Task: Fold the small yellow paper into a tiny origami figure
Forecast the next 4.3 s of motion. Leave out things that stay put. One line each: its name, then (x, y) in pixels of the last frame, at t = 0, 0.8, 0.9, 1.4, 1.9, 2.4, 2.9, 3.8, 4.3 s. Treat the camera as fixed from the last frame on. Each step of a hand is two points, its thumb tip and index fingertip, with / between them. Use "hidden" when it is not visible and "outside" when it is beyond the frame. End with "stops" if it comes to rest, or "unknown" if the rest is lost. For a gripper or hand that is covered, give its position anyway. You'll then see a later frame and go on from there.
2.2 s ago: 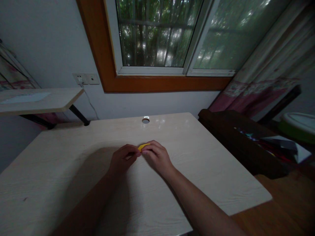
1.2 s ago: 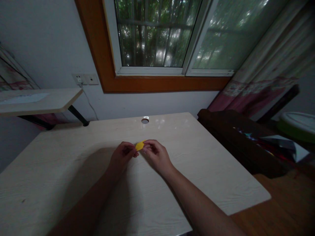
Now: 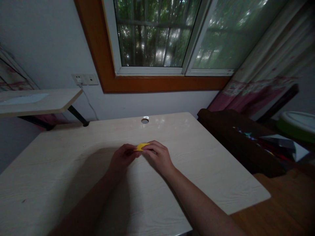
left hand: (139, 153)/(136, 150) (139, 153)/(138, 152) (139, 153)/(138, 152) (138, 153)/(139, 152) (139, 152)/(138, 156) stops

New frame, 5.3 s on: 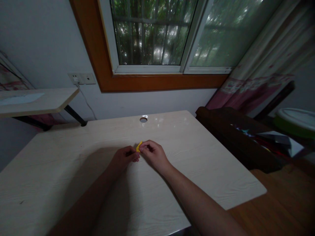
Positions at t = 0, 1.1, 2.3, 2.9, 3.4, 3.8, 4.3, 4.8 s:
small folded yellow paper: (138, 147) (139, 146) (139, 146) (140, 145) (145, 141) (140, 145) stops
right hand: (141, 149)/(140, 148) (141, 149)/(142, 144) (143, 145)/(144, 140) (141, 147)/(144, 141) (147, 141)/(150, 137) (142, 147)/(144, 141) (145, 142)/(145, 138) (142, 146)/(145, 141)

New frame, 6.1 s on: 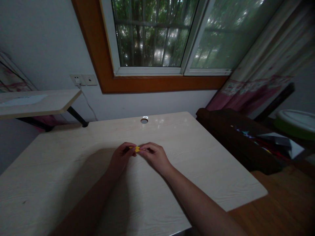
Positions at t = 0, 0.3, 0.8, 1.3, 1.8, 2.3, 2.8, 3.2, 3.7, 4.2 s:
right hand: (140, 151)/(140, 150) (141, 151)/(140, 150) (142, 150)/(141, 150) (142, 151)/(139, 153) (141, 152)/(138, 152) (141, 151)/(140, 152) (141, 151)/(142, 150) (142, 151)/(143, 144) stops

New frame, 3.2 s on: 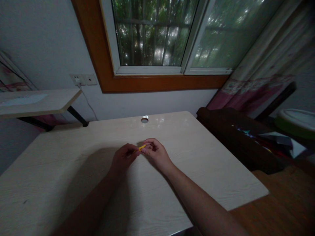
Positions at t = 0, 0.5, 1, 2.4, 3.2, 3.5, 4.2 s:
left hand: (139, 152)/(137, 151) (139, 152)/(137, 150) (139, 151)/(137, 150) (141, 152)/(142, 156) (143, 155)/(143, 157) (141, 153)/(143, 156) (137, 149)/(141, 155)

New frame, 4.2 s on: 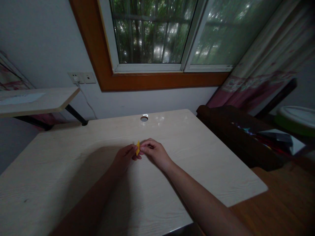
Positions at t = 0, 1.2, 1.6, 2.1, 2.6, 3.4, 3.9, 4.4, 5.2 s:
left hand: (137, 147)/(141, 153) (140, 149)/(142, 157) (141, 152)/(143, 159) stops

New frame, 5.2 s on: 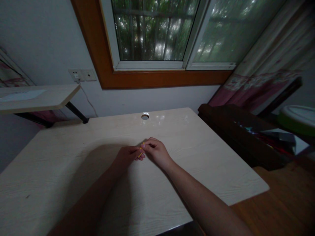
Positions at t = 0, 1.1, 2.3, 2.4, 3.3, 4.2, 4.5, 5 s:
small folded yellow paper: (141, 151) (140, 150) (141, 147) (141, 147) (141, 145) (136, 142) (136, 141) (135, 144)
left hand: (143, 150)/(144, 157) (141, 151)/(144, 155) (142, 150)/(143, 153) (142, 150)/(143, 153) (142, 149)/(142, 151) (135, 143)/(136, 146) (138, 144)/(138, 147) (138, 146)/(136, 151)

